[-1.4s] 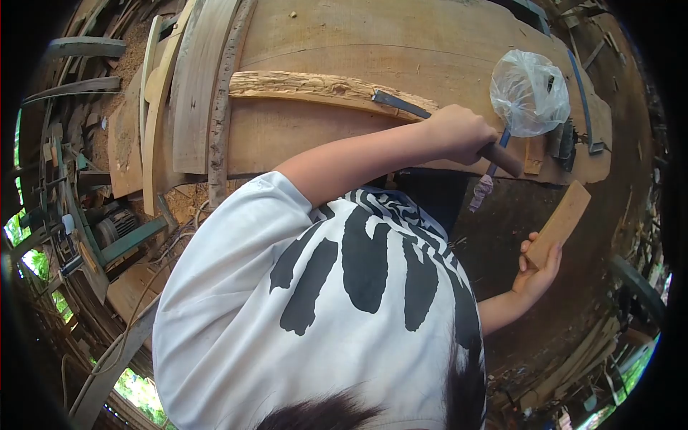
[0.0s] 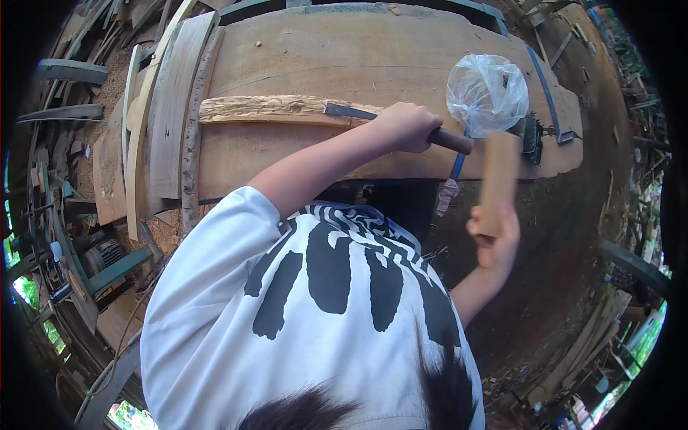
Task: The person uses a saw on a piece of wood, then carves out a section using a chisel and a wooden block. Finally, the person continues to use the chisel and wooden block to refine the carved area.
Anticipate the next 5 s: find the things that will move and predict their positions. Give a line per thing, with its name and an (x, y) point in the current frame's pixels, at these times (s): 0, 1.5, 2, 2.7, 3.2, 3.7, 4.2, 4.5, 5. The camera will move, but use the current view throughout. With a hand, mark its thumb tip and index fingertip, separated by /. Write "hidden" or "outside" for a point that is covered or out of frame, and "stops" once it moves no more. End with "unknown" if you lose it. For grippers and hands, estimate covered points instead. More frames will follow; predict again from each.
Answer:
chisel with brown wooden handle: (400, 125) (402, 116) (409, 118) (403, 106) (253, 59) (255, 93) (265, 99) (270, 102) (205, 91)
smooth rectangular wooden block: (498, 185) (501, 177) (500, 186) (443, 71) (395, 55) (371, 50) (366, 49) (366, 51) (371, 51)
rough carved length of wood: (295, 110) (295, 110) (295, 110) (295, 110) (279, 110) stops
left hand: (424, 141)/(425, 133) (427, 133)/(426, 124) (436, 139)/(436, 126) (429, 115)/(434, 89) (241, 38)/(229, 41) (270, 91)/(250, 88) (325, 105)/(309, 96) (325, 104)/(315, 98) (325, 98)/(320, 103)
right hand: (506, 201)/(494, 194) (510, 193)/(487, 192) (506, 186)/(490, 171) (381, 71)/(394, 70) (369, 72)/(388, 79) (358, 76)/(381, 78) stops

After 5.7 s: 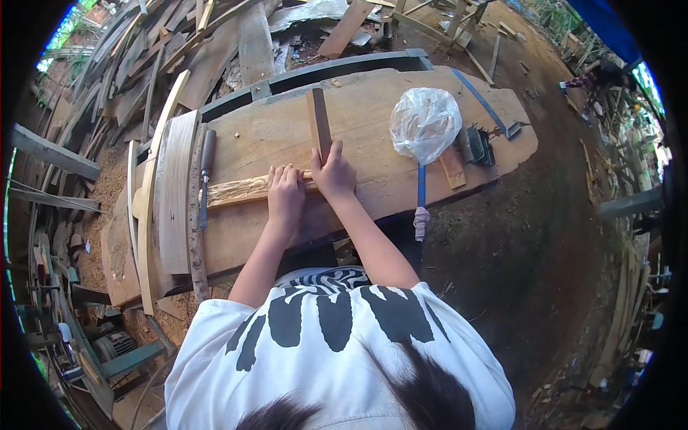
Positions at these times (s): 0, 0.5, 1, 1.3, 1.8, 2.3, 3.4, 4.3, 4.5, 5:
chisel with brown wooden handle: (204, 177) (204, 177) (204, 177) (204, 177) (204, 177) (204, 177) (206, 174) (280, 190) (361, 214) (432, 219)
smooth rectangular wooden block: (319, 126) (317, 126) (317, 126) (316, 126) (317, 125) (318, 126) (321, 128) (377, 171) (380, 179) (380, 179)
rough carved length of wood: (267, 187) (271, 186) (270, 185) (270, 186) (269, 187) (267, 187) (279, 186) (290, 190) stops
left hand: (302, 173)/(296, 171) (296, 172)/(296, 173) (295, 172)/(294, 172) (297, 181)/(296, 175) (301, 186)/(301, 179) (300, 176)/(291, 172) (231, 167)/(206, 167) (289, 202)/(282, 183) (354, 232)/(355, 205) (293, 203)/(293, 173)
right hand: (315, 151)/(336, 145) (314, 152)/(335, 146) (314, 152)/(337, 142) (314, 151)/(335, 144) (314, 151)/(333, 146) (314, 152)/(334, 145) (318, 155)/(338, 148) (384, 197)/(404, 178) (386, 193)/(374, 175) (486, 193)/(478, 195)

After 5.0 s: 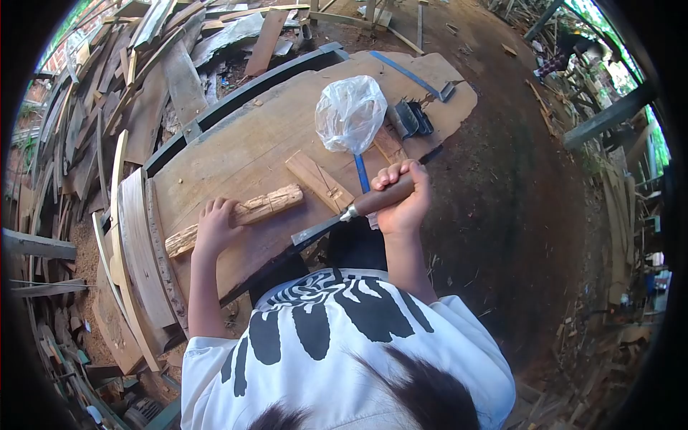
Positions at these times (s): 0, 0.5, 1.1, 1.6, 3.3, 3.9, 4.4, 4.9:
chisel with brown wooden handle: (357, 209) (401, 160) (178, 100) (115, 184) (172, 184) (150, 329) (278, 187) (299, 207)
rough carved length of wood: (237, 217) (203, 141) (229, 128) (217, 142) (233, 196) (236, 205) (176, 217) (255, 212)
left hand: (244, 230)/(235, 202) (234, 164)/(195, 145) (260, 138)/(217, 123) (218, 159)/(216, 124) (206, 176)/(227, 142) (196, 183)/(257, 142) (136, 264)/(140, 211) (250, 258)/(274, 258)
right hand: (413, 164)/(407, 168) (546, 175)/(515, 135) unknown

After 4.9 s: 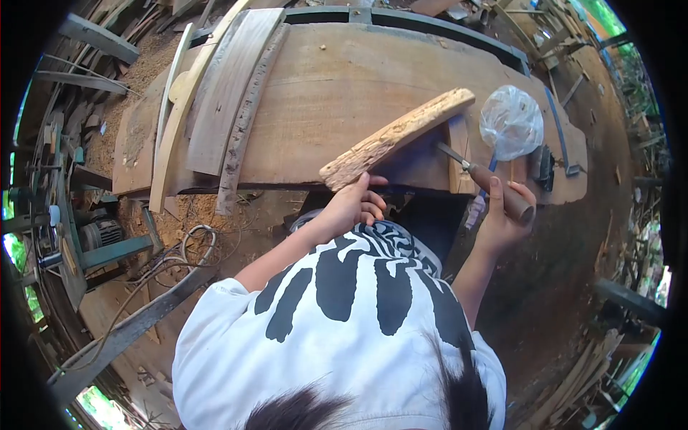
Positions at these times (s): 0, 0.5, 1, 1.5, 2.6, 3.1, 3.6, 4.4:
chisel with brown wooden handle: (480, 176) (476, 179) (476, 178) (451, 171) (438, 175) (443, 174) (448, 178) (455, 166)
rough carved length of wood: (398, 134) (403, 133) (358, 117) (370, 113) (366, 107) (364, 109) (363, 116) (362, 114)
left hand: (363, 171)/(383, 188) (359, 175)/(349, 150) (382, 203)/(366, 187) (413, 189)/(412, 159) (444, 196)/(456, 182) (450, 193)/(458, 181) (458, 195)/(463, 182) (470, 184)/(471, 172)
right hand: (494, 182)/(516, 184) (500, 180)/(513, 190) (499, 179)/(515, 188) (478, 179)/(498, 187) (457, 200)/(467, 182) (389, 191)/(404, 169) (423, 186)/(429, 165) (431, 180)/(433, 166)

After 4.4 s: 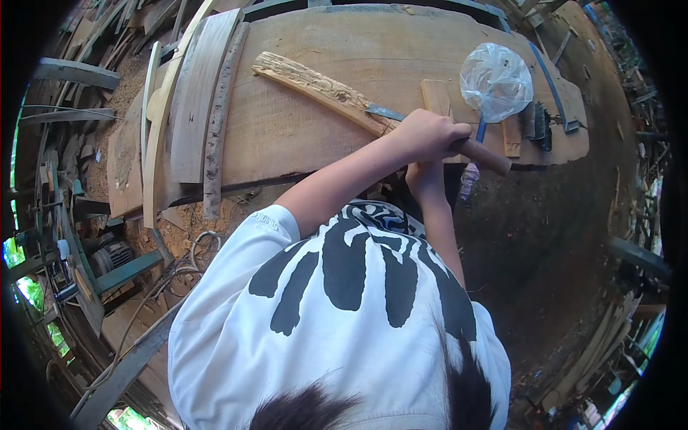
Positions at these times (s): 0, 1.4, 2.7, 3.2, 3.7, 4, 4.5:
chisel with brown wooden handle: (435, 134) (423, 127) (417, 117) stops
smooth rectangular wooden block: (437, 107) (500, 188) (537, 215) (494, 178) (527, 210) (542, 227) (485, 167)
rough carved length of wood: (331, 97) (319, 82) stops
left hand: (455, 151)/(454, 138) (438, 145)/(440, 130) (433, 131)/(435, 122) (434, 128)/(434, 119) (430, 131)/(430, 120) stops
right hand: (414, 153)/(414, 138) (497, 211)/(488, 201) (538, 223)/(526, 210) (500, 195)/(484, 195) (513, 198)/(503, 193) (528, 210)/(515, 199) (488, 188)/(479, 186)

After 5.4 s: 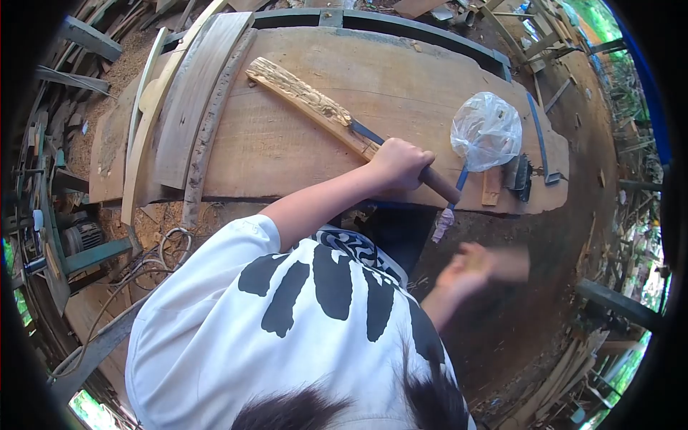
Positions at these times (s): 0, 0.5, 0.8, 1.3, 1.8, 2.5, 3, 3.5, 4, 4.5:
chisel with brown wooden handle: (406, 160) (402, 155) (410, 161) (348, 66) (335, 113) (281, 124) (257, 141) (290, 139) (413, 170) (420, 162)
smooth rectangular wooden block: (498, 264) (456, 231) (497, 267) (476, 217) (444, 125) (433, 124) (415, 111) (408, 111) (432, 123) (433, 123)
rough carved length of wood: (316, 107) (316, 107) (316, 107) (316, 107) (343, 118) (330, 130) (311, 139) (310, 140) stops
left hand: (416, 176)/(417, 168) (414, 172)/(416, 163) (422, 173)/(424, 165) (390, 80)/(373, 72) (360, 118)/(346, 107) (310, 127)/(306, 102) (283, 143)/(274, 117) (325, 143)/(309, 115) (444, 190)/(433, 166) (456, 184)/(439, 161)
right hand: (492, 255)/(483, 245) (452, 247)/(445, 241) (501, 271)/(490, 259) (473, 227)/(462, 219) (418, 131)/(427, 135) (420, 134)/(422, 132) (406, 131)/(402, 123) (399, 132)/(395, 121) (438, 135)/(418, 123) (428, 140)/(411, 129)

